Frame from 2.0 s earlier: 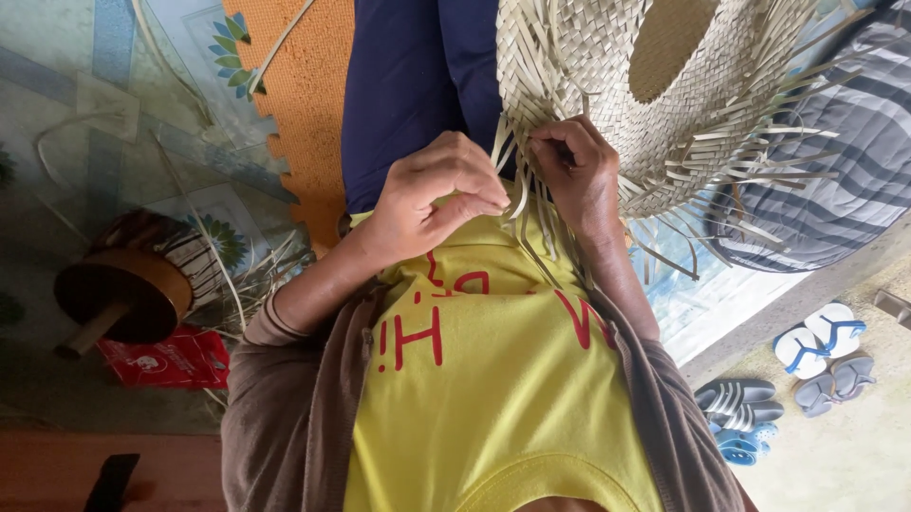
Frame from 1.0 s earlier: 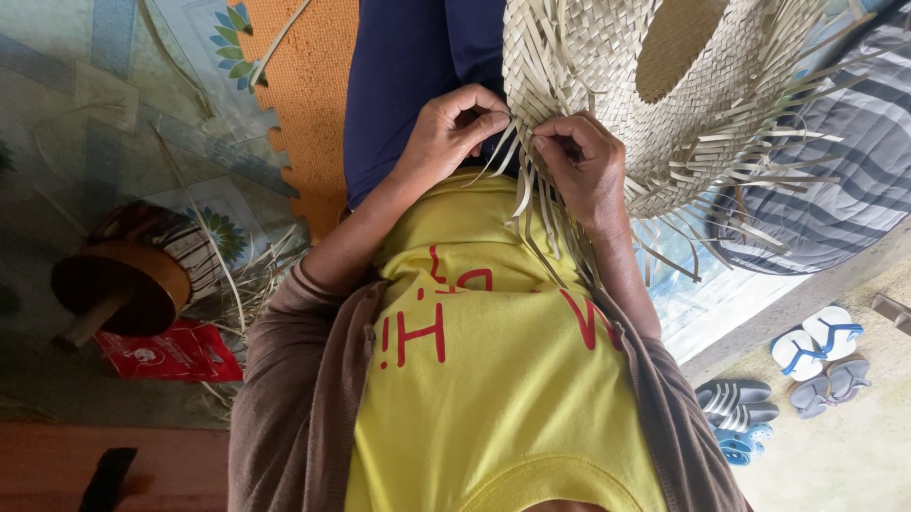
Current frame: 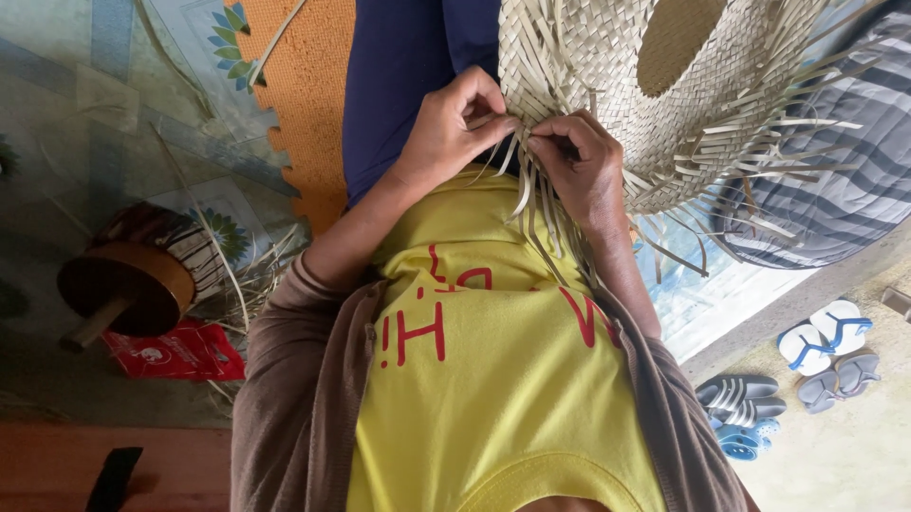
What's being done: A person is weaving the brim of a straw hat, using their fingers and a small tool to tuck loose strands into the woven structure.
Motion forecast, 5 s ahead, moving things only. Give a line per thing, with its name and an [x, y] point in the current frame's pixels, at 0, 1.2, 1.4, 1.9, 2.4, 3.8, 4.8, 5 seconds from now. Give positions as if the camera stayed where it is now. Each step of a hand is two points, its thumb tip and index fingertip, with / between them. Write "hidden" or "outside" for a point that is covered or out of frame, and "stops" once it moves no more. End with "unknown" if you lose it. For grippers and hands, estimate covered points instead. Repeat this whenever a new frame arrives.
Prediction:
woven straw hat: [652, 74] [648, 67] [649, 66] [655, 61] [655, 55] [654, 69] [649, 75] [649, 76]
small pink-handled weaving tool: [594, 105] [604, 127] [597, 124] hidden hidden hidden [638, 193] [638, 190]
left hand: [513, 127]/[495, 113] [508, 122]/[495, 123] [508, 119]/[497, 122] [530, 110]/[516, 119] [520, 102]/[516, 102] [519, 95]/[514, 97] [509, 99]/[510, 95] [518, 108]/[511, 101]
right hand: [530, 142]/[539, 133] [568, 152]/[538, 137] [565, 149]/[541, 138] [553, 137]/[539, 113] [575, 150]/[556, 135] [596, 173]/[597, 175] [563, 135]/[554, 132] [562, 137]/[549, 130]

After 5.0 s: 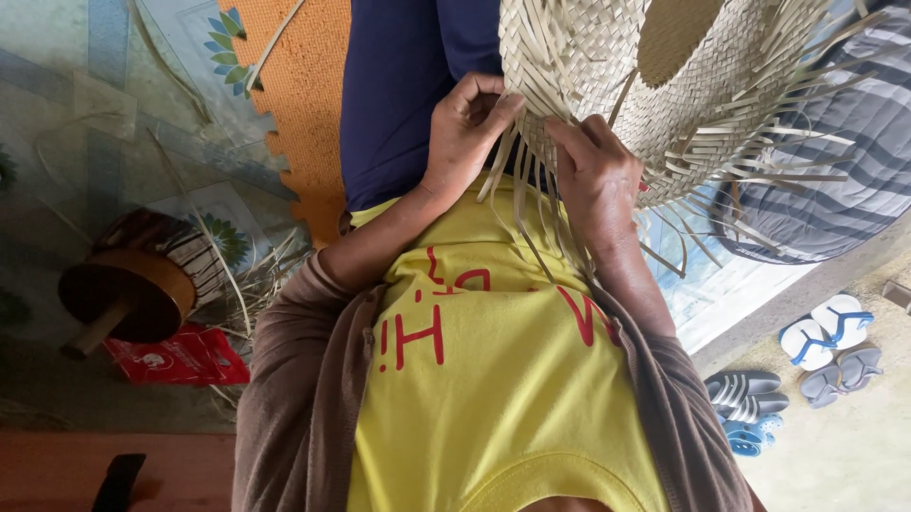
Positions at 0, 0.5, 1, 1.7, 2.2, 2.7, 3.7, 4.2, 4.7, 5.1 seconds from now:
woven straw hat: [651, 68] [648, 70] [653, 72] [653, 71] [653, 72] [651, 71] [653, 69] [649, 61] [662, 61] [659, 44]
left hand: [518, 104]/[511, 97] [509, 107]/[518, 106] [510, 123]/[519, 101] [503, 124]/[511, 125] [497, 121]/[496, 124] [500, 113]/[498, 111] [504, 120]/[500, 110] [505, 110]/[497, 105] [525, 104]/[517, 108] [518, 88]/[504, 77]
right hand: [563, 132]/[549, 126] [558, 130]/[545, 120] [550, 129]/[544, 123] [546, 129]/[543, 126] [542, 129]/[538, 127] [536, 133]/[538, 128] [545, 134]/[539, 125] [552, 140]/[537, 118] [557, 126]/[534, 113] [587, 151]/[549, 125]

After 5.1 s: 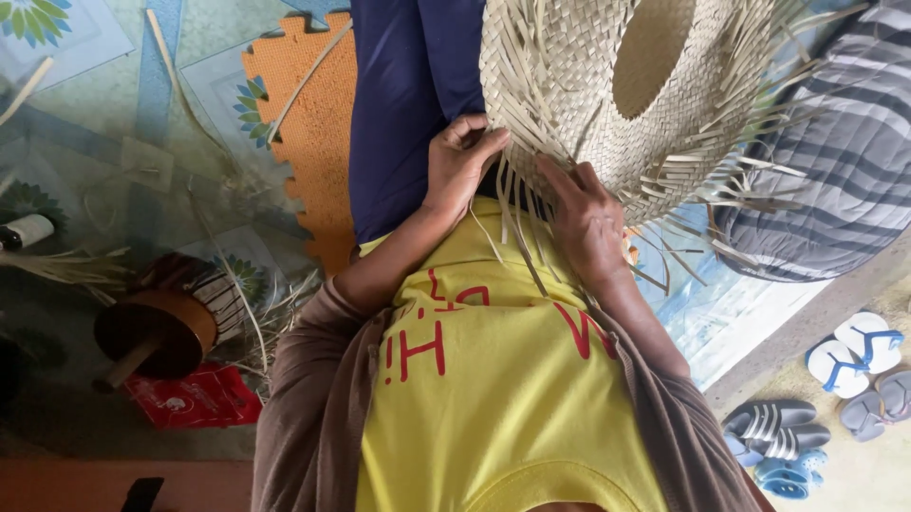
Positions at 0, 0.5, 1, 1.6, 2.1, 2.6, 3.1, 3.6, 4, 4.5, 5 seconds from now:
woven straw hat: [626, 82] [626, 55] [645, 48] [663, 73] [716, 92] [704, 91] [626, 70] [632, 65] [626, 61] [609, 109] [601, 127]
small pink-handled weaving tool: hidden hidden hidden hidden hidden hidden hidden [641, 450] [619, 428] hidden hidden
left hand: [508, 130]/[496, 123] [489, 117]/[476, 132] [515, 125]/[497, 125] [569, 201]/[604, 194] [574, 214]/[614, 209] [574, 214]/[615, 212] [529, 148]/[509, 90] [511, 141]/[506, 95] [511, 139]/[506, 105] [509, 147]/[491, 152] [492, 149]/[487, 165]
right hand: [573, 178]/[536, 158] [554, 197]/[543, 182] [632, 181]/[614, 184] [629, 88]/[639, 59] [634, 94]/[638, 72] [661, 79]/[658, 67] [769, 226]/[779, 221] outside outside [536, 181]/[521, 175] [540, 191]/[529, 187]

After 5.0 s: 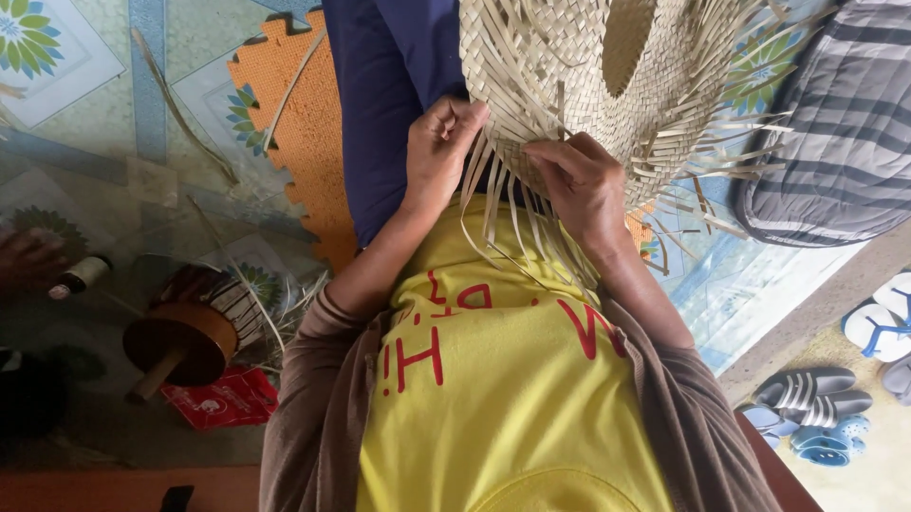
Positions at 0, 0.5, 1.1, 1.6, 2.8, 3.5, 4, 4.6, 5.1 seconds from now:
woven straw hat: [598, 74] [591, 78] [600, 80] [603, 69] [606, 18] [607, 70] [605, 73] stops
left hand: [484, 111]/[481, 128] [478, 112]/[478, 131] [502, 138]/[500, 134] [488, 145]/[498, 124] [497, 128]/[500, 129] [487, 138]/[485, 129] [492, 135]/[488, 127] [496, 143]/[479, 131] [501, 138]/[491, 143]
right hand: [540, 151]/[528, 147] [553, 157]/[537, 162] [550, 152]/[534, 151] [557, 160]/[531, 163] [537, 137]/[526, 132] [533, 144]/[523, 140] [536, 145]/[525, 142] [525, 154]/[533, 149] [530, 148]/[531, 143]

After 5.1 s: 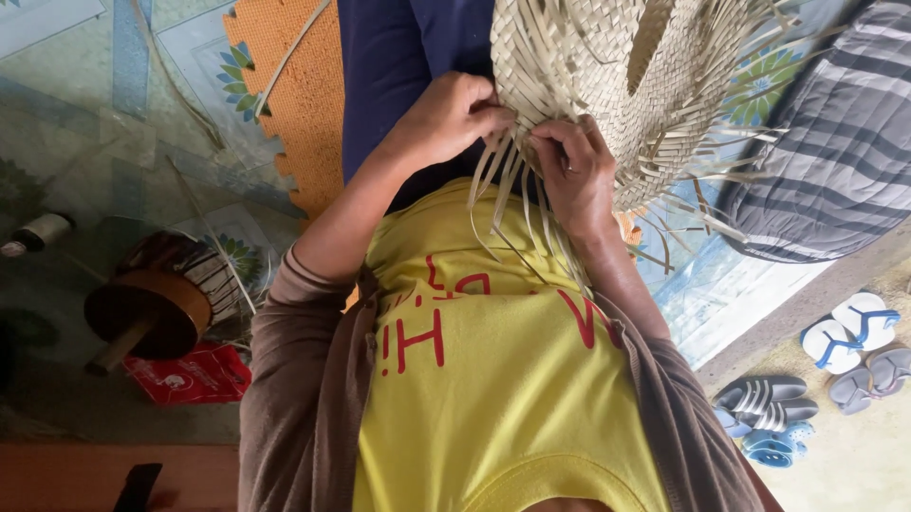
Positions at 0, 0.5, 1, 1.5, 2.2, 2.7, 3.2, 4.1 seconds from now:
woven straw hat: [619, 74] [618, 70] [620, 72] [628, 61] [621, 47] [617, 55] [624, 59] [620, 65]
small pink-handled weaving tool: hidden hidden hidden hidden hidden [564, 158] [546, 108] [577, 125]
left hand: [509, 123]/[497, 127] [503, 119]/[492, 117] [505, 115]/[493, 117] [516, 108]/[506, 123] [518, 98]/[506, 103] [505, 93]/[505, 97] [522, 121]/[511, 105] [499, 108]/[504, 100]
right hand: [536, 137]/[539, 131] [550, 145]/[527, 126] [560, 147]/[527, 122] [549, 134]/[533, 119] [560, 146]/[522, 120] [539, 143]/[540, 140] [529, 109]/[532, 114] [552, 134]/[556, 128]

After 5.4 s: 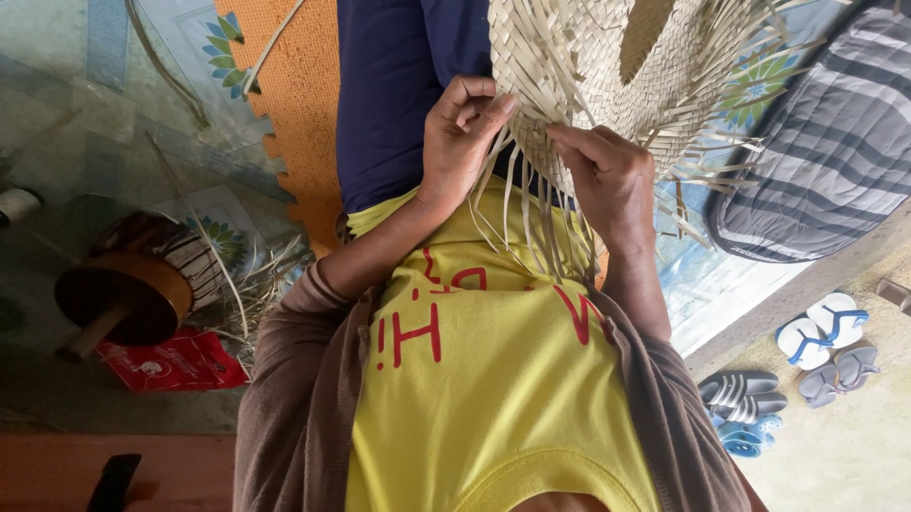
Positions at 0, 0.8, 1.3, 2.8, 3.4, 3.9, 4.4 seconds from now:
woven straw hat: [619, 68] [617, 69] [622, 67] [635, 81] stops
left hand: [509, 108]/[502, 97] [517, 118]/[510, 101] [508, 125]/[507, 95] [503, 130]/[500, 120] [504, 118]/[500, 110] [513, 126]/[499, 115] [508, 119]/[499, 116]
right hand: [562, 143]/[554, 131] [562, 135]/[551, 129] [568, 138]/[552, 135] [542, 141]/[544, 132] stops

